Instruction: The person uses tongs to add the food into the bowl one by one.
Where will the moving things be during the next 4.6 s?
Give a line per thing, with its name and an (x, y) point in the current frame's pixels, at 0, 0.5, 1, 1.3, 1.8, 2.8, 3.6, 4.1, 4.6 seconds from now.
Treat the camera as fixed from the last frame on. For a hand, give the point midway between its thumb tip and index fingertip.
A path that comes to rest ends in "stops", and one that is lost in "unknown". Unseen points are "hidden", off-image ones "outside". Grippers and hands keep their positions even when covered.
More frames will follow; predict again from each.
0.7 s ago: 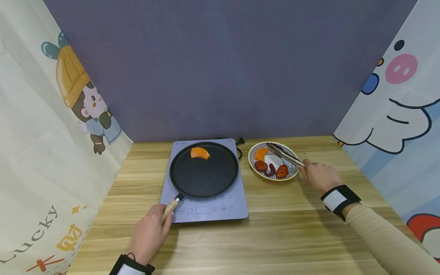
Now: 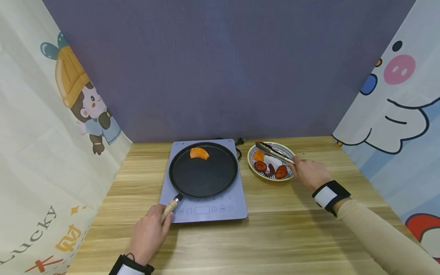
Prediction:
metal tongs: (278, 154) (268, 154) (259, 153) (254, 153) (247, 153) (238, 156) (233, 160) stops
red oval food slice: (261, 145) (252, 144) (241, 143) (237, 144) (229, 144) (220, 148) (216, 153) stops
right hand: (297, 167) (287, 166) (277, 164) (272, 164) (264, 165) (255, 166) (249, 168) stops

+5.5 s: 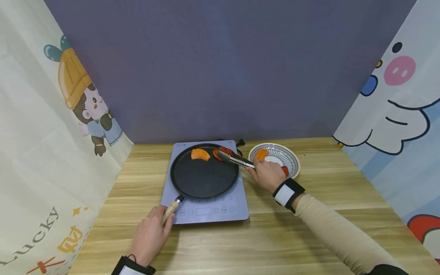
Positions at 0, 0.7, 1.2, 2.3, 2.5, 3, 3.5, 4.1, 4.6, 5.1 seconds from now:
metal tongs: (238, 160) (238, 157) (239, 158) (252, 155) (255, 156) (264, 157) (269, 159) (274, 160) stops
right hand: (254, 168) (256, 170) (256, 170) (270, 168) (273, 169) (281, 171) (286, 173) (290, 173) stops

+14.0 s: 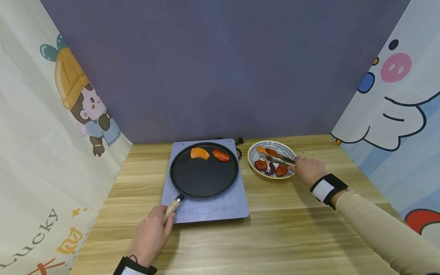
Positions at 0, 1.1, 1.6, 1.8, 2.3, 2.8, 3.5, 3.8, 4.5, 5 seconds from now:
metal tongs: (281, 160) (281, 160) (281, 160) (282, 160) (283, 160) (283, 160) (284, 158) (282, 157) (267, 156) (253, 157)
orange salmon slice: (263, 151) (263, 151) (263, 150) (263, 150) (264, 149) (264, 147) (265, 146) (262, 144) (245, 142) (230, 146)
right hand: (299, 169) (298, 170) (297, 170) (298, 171) (299, 171) (300, 171) (301, 171) (299, 170) (285, 170) (273, 172)

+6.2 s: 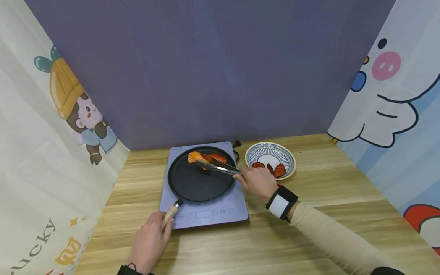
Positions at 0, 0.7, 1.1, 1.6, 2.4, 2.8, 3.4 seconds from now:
metal tongs: (221, 167) (212, 172) (209, 172) stops
orange salmon slice: (197, 157) (191, 165) (188, 166) (188, 169) stops
right hand: (242, 178) (232, 181) (228, 181) (225, 181) (228, 182) (227, 181) (231, 181)

